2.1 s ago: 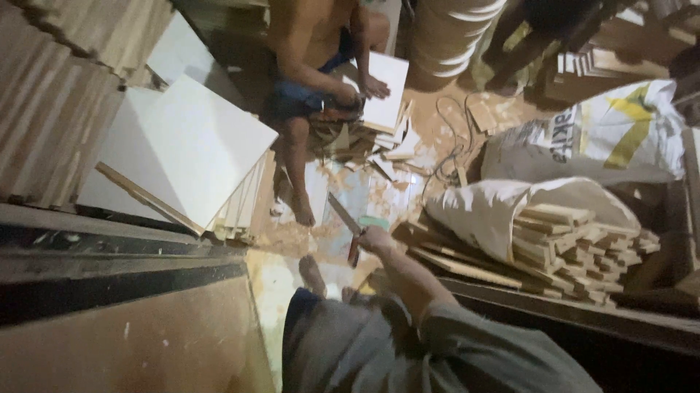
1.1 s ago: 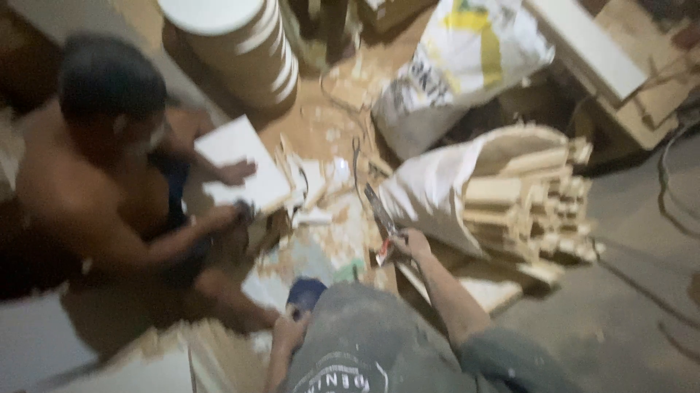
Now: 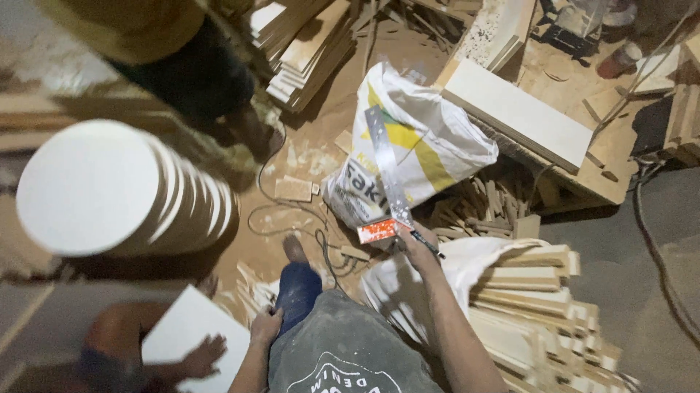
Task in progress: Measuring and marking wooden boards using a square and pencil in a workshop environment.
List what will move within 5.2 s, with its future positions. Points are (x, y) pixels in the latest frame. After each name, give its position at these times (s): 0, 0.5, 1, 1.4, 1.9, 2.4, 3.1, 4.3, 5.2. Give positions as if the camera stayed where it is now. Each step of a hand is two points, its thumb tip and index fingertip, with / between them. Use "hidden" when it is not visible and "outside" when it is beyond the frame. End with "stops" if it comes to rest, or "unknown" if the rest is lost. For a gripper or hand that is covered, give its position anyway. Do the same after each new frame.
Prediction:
steel try square with orange handle: (388, 178) (390, 82) (433, 7) (511, 20) (561, 77) (589, 57) (581, 23) outside outside
dark green pencil: (427, 245) (393, 146) (414, 71) (459, 68) (509, 96) (546, 65) (538, 6) outside outside
blue and yellow tape measure: hidden hidden hidden hidden hidden (536, 55) (552, 37) stops
pair of long wooden boards: (505, 33) (505, 33) (505, 33) (505, 33) (505, 33) (505, 33) (515, 13) (475, 56) (485, 42)
left hand: (281, 307)/(277, 313) (206, 200)/(197, 204) outside (295, 49)/(288, 49) outside outside outside outside/(535, 1) outside
right hand: (400, 226)/(396, 224) (379, 123)/(378, 131) (408, 44)/(403, 54) (463, 43)/(462, 48) (523, 78)/(512, 89) (562, 50)/(555, 61) (558, 9)/(552, 21) outside outside

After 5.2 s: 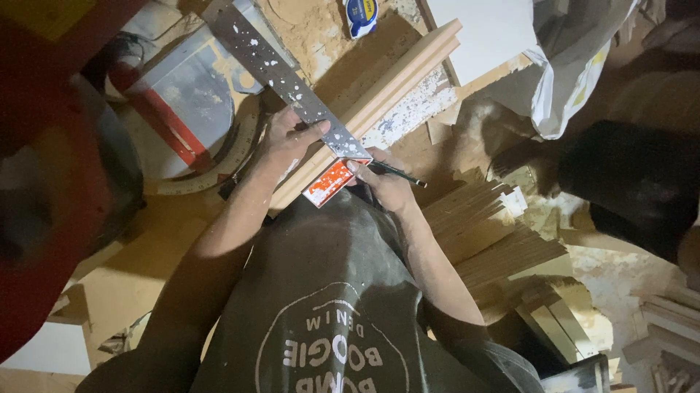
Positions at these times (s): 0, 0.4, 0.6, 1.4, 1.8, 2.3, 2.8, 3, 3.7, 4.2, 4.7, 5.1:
steel try square with orange handle: (295, 93) (295, 93) (294, 91) (295, 93) (293, 91) (294, 93) (294, 90) (295, 90) (292, 92) (292, 91) (310, 88) (482, 16)
dark green pencil: (399, 174) (438, 174) (414, 160) (411, 142) (404, 139) (405, 140) (399, 134) (398, 136) (418, 159) (396, 169) (420, 168) (541, 102)
right hand: (346, 164)/(348, 159) (409, 144)/(398, 133) (369, 137)/(372, 132) (362, 134)/(376, 133) (361, 126)/(367, 125) (362, 137)/(372, 136) (357, 126)/(363, 125) (356, 127)/(364, 127) (380, 149)/(377, 152) (354, 161)/(356, 164) (373, 160)/(370, 160) (487, 71)/(484, 76)

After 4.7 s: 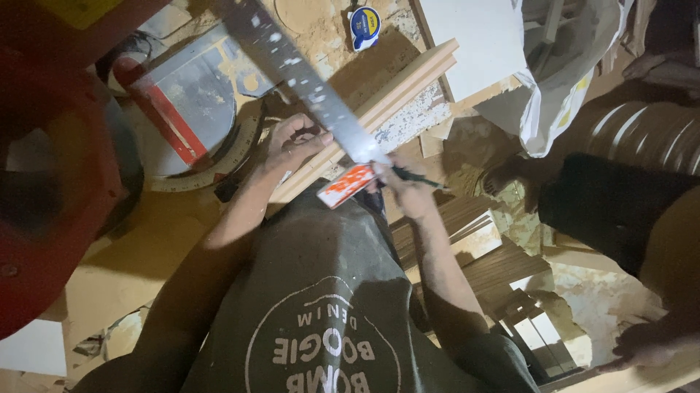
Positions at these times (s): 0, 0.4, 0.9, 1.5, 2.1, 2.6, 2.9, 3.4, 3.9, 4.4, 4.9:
steel try square with orange handle: (314, 95) (480, 38) outside outside stops
dark green pencil: (416, 177) (531, 120) outside hidden hidden (579, 27) (615, 61) (489, 171) (459, 164) (471, 161) (464, 155)
small white-faced wood strip: hidden hidden hidden hidden hidden (559, 2) outside (414, 97) (391, 128) (391, 147) (379, 149)
pair of long wooden boards: (366, 119) (364, 119) (342, 128) (327, 141) (301, 162) (341, 125) (346, 122) stops
left hand: (328, 135)/(320, 133) (330, 144)/(319, 136) (328, 140)/(320, 139) (340, 119)/(324, 118) (264, 171)/(262, 141) (356, 96)/(355, 77) (417, 88)/(434, 67) (445, 113)/(412, 93) (398, 151)/(376, 134) (393, 156)/(384, 134) (369, 143)/(400, 133)
right hand: (371, 167)/(369, 167) (482, 89)/(479, 93) outside (541, 17)/(539, 28) (535, 24)/(540, 34) (549, 32)/(555, 33) (556, 48)/(561, 43) (433, 162)/(439, 159) (404, 171)/(421, 149) (414, 160)/(428, 139) (414, 157)/(411, 140)

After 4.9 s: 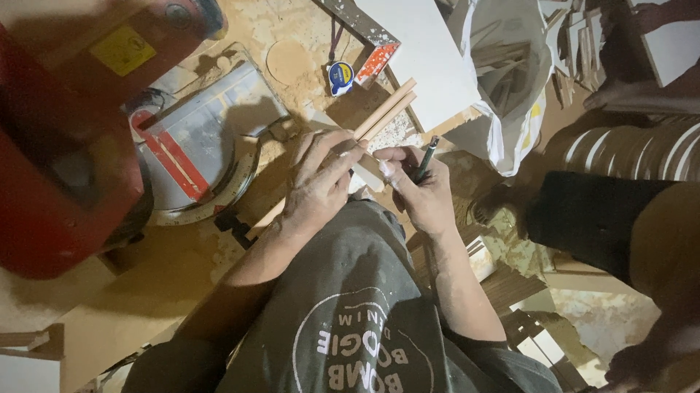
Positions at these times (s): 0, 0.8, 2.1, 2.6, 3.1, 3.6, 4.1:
dark green pencil: (424, 162) (423, 158) (393, 101) (364, 108) (356, 106) stops
small white-faced wood strip: (355, 162) (354, 141) (299, 126) (297, 126) (302, 126) stops
left hand: (347, 158)/(369, 146) (354, 151)/(340, 145) (306, 124)/(287, 126) (307, 128)/(291, 127) (309, 127)/(296, 130) (311, 127)/(305, 131) (312, 128)/(293, 127)
right hand: (384, 166)/(381, 154) (390, 165)/(381, 164) (383, 92)/(356, 124) (342, 130)/(343, 125) (336, 128)/(339, 132) stops

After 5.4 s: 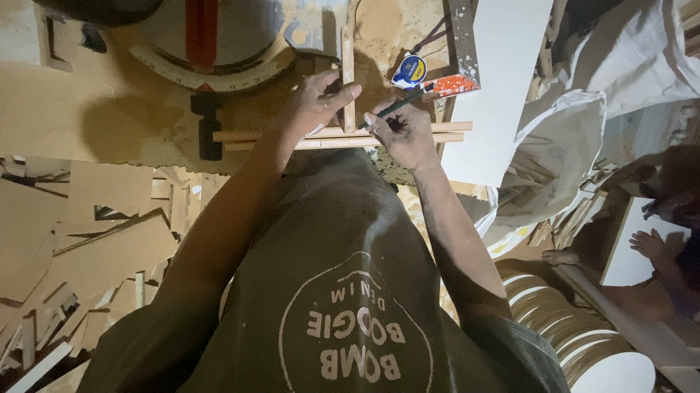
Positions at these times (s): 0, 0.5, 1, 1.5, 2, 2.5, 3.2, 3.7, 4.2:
dark green pencil: (398, 105) (397, 107) (421, 137) (332, 189) (324, 181) (327, 180) (332, 178) (387, 207) (438, 194)
small white-faced wood strip: (348, 80) (349, 79) (349, 80) (346, 81) (345, 79) (345, 79) (345, 80) (340, 58) (352, 39)
left hand: (358, 87)/(352, 77) (358, 87)/(351, 75) (357, 87)/(339, 75) (355, 86)/(337, 73) (354, 87)/(334, 72) (354, 87)/(334, 73) (355, 85)/(341, 76) (349, 61)/(331, 52) (368, 43)/(346, 31)
right hand: (367, 114)/(369, 124) (369, 113)/(371, 121) (387, 126)/(387, 129) (344, 208)/(335, 167) (312, 197)/(332, 141) (321, 193)/(336, 145) (327, 199)/(341, 149) (375, 195)/(371, 168) (422, 181)/(417, 165)

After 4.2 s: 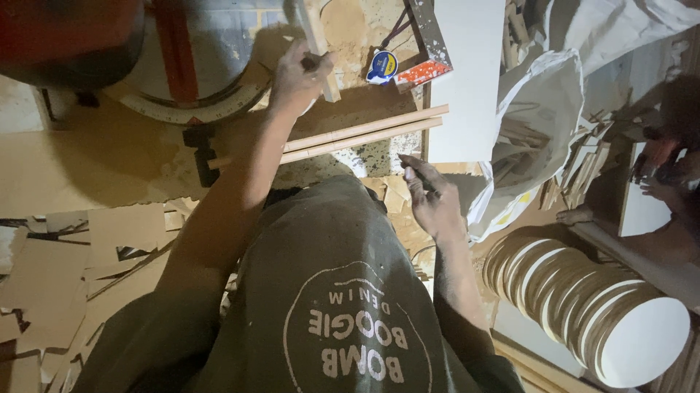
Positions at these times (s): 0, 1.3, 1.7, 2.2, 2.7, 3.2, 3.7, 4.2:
steel try square with orange handle: (428, 31) (525, 30) (390, 96) (312, 96) (321, 96) (320, 87) stops
dark green pencil: (424, 181) (545, 69) (455, 116) (352, 170) (349, 170) (347, 164) (351, 165) (381, 187)
small white-faced wood strip: (320, 52) (343, 41) stops
left hand: (334, 55)/(313, 46) (326, 153)/(314, 141) (318, 160)/(313, 138) (306, 138)/(294, 125) (306, 130)/(305, 123) (315, 130)/(312, 125) (308, 130)/(300, 125) (306, 129)/(303, 125)
right hand: (406, 173)/(401, 158) (521, 64)/(534, 54) (403, 183)/(404, 180) (330, 175)/(335, 173) (325, 170)/(331, 166) (324, 164)/(330, 163) (326, 164)/(335, 163) (376, 173)/(364, 174)

